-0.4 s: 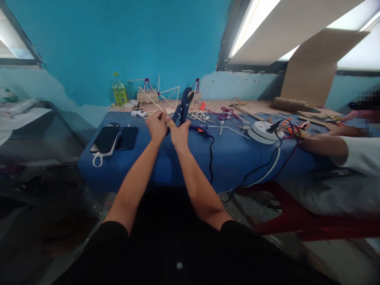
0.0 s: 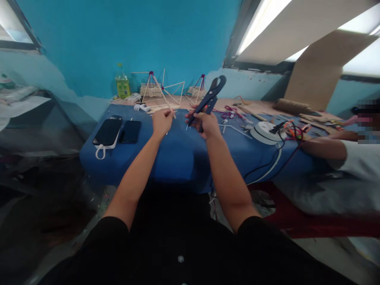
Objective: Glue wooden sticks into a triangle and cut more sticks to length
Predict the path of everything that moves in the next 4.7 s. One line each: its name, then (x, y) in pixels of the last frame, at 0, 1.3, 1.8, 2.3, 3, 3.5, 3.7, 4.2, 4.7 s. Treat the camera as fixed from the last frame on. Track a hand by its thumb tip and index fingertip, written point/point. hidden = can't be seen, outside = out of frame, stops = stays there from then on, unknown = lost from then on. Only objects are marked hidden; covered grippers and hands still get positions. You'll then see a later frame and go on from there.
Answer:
dark blue cutting pliers: (207, 100) (203, 121) (256, 162) (225, 214) (225, 122) (197, 120) (195, 120) stops
long wooden stick: (163, 95) (187, 114) (187, 114) (187, 114) (188, 115) stops
left hand: (173, 113)/(176, 116) (183, 132)/(186, 132) (183, 132)/(185, 132) (184, 132)/(185, 132) stops
right hand: (191, 115)/(193, 108) (211, 129)/(205, 120) (260, 182)/(258, 173) (235, 235)/(208, 200) (232, 133)/(223, 118) (205, 128)/(193, 116) (203, 129)/(191, 116) (201, 129)/(189, 117) (199, 128)/(192, 120)

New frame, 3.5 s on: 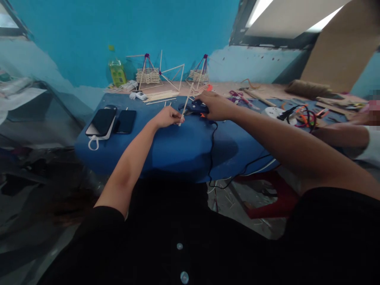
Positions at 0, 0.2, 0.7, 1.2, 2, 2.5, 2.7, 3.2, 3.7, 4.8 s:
dark blue cutting pliers: (196, 108) (194, 108) (192, 108) (192, 110) (191, 100) (199, 95) (198, 100) (192, 121) hidden (196, 141)
long wooden stick: (187, 101) (187, 102) (188, 103) (188, 103) (184, 98) (194, 88) (193, 90) (187, 110) (182, 126) (187, 131)
short wooden stick: (182, 119) (182, 119) (182, 119) (182, 120) (176, 118) (174, 120) stops
left hand: (182, 122)/(183, 122) (183, 122)/(179, 123) (183, 123)/(180, 122) (184, 123)/(181, 122) (176, 119)/(176, 120) (180, 105)/(178, 100) (177, 100)/(178, 101) (172, 115)/(173, 120) (170, 134)/(170, 138) (176, 137)/(177, 139)
right hand: (205, 116)/(192, 103) (202, 117)/(189, 104) (200, 117)/(187, 104) (198, 116)/(190, 107) (194, 110)/(193, 103) (191, 112)/(198, 109) (185, 112)/(193, 113) (182, 128)/(187, 130) unknown

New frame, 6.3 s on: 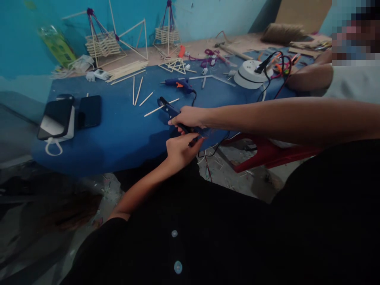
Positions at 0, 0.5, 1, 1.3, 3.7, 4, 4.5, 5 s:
dark blue cutting pliers: (177, 116) (176, 118) (175, 119) (173, 125) (143, 38) (156, 69) (162, 73) (160, 74)
long wooden stick: (161, 108) (161, 109) (161, 111) (162, 114) (135, 86) (155, 98) (158, 100) (157, 101)
left hand: (203, 137)/(200, 138) (199, 127)/(195, 144) (189, 126)/(186, 141) (158, 120)/(156, 123) (137, 86)/(138, 88) (156, 100)/(156, 101) (157, 103)/(159, 104) (158, 104)/(159, 105)
right hand: (167, 124)/(176, 125) (165, 124)/(175, 126) (167, 125)/(177, 128) (165, 133)/(176, 136) (140, 63)/(143, 57) (156, 97)/(156, 91) (157, 98)/(159, 94) (155, 99)/(159, 93)

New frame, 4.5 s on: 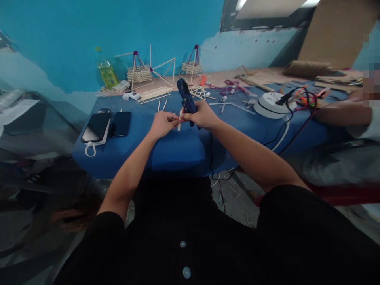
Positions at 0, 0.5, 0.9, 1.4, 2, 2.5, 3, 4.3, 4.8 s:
dark blue cutting pliers: (187, 99) (185, 100) (187, 100) (197, 111) (192, 115) (191, 116) (193, 114) (209, 106) (209, 112)
long wooden stick: (180, 120) (179, 120) (180, 120) (182, 118) (181, 121) (182, 121) (184, 119) (176, 121) (166, 113)
left hand: (178, 122)/(180, 123) (180, 123)/(180, 123) (180, 124)/(179, 126) (180, 124)/(182, 124) (181, 124)/(183, 124) (181, 124)/(181, 125) (183, 124)/(182, 124) (178, 124)/(177, 124) (166, 118)/(166, 117)
right hand: (180, 118)/(182, 115) (177, 119)/(182, 114) (180, 118)/(182, 114) (202, 124)/(202, 112) (196, 130)/(199, 116) (194, 132)/(196, 118) (193, 130)/(200, 121) (198, 121)/(205, 119) (200, 125)/(205, 123)

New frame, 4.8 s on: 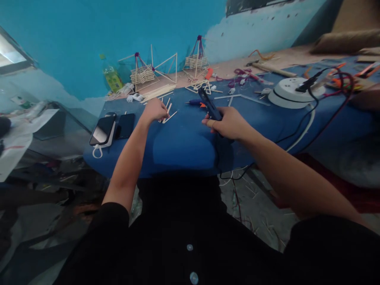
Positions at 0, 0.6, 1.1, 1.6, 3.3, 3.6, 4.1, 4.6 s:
dark blue cutting pliers: (211, 108) (212, 113) (211, 115) (198, 105) (190, 98) (185, 101) (198, 89) (199, 108)
medium wooden stick: (161, 107) (161, 107) (161, 107) (161, 104) (183, 101) stops
left hand: (168, 118)/(167, 117) (172, 119)/(171, 118) (165, 116)/(161, 109) (159, 113)/(160, 110) unknown
right hand: (201, 123)/(207, 121) (201, 130)/(209, 126) (201, 131)/(207, 128) (188, 122)/(193, 121) (176, 117)/(181, 115) (175, 120)/(181, 117) (192, 108)/(193, 102) (206, 120)/(206, 107)

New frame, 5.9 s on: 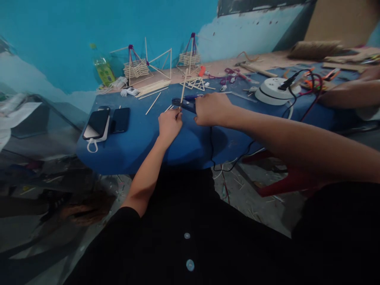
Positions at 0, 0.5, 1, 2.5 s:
dark blue cutting pliers: (187, 105) (189, 101) (187, 100) (231, 84)
medium wooden stick: (183, 92) (181, 89) (176, 113) (179, 80)
left hand: (179, 115)/(183, 113) (178, 112)/(180, 114) (175, 115)/(178, 117) (180, 84)/(176, 81)
right hand: (188, 121)/(195, 110) (186, 102)/(192, 98) (185, 104)/(195, 104) (212, 103)/(223, 104)

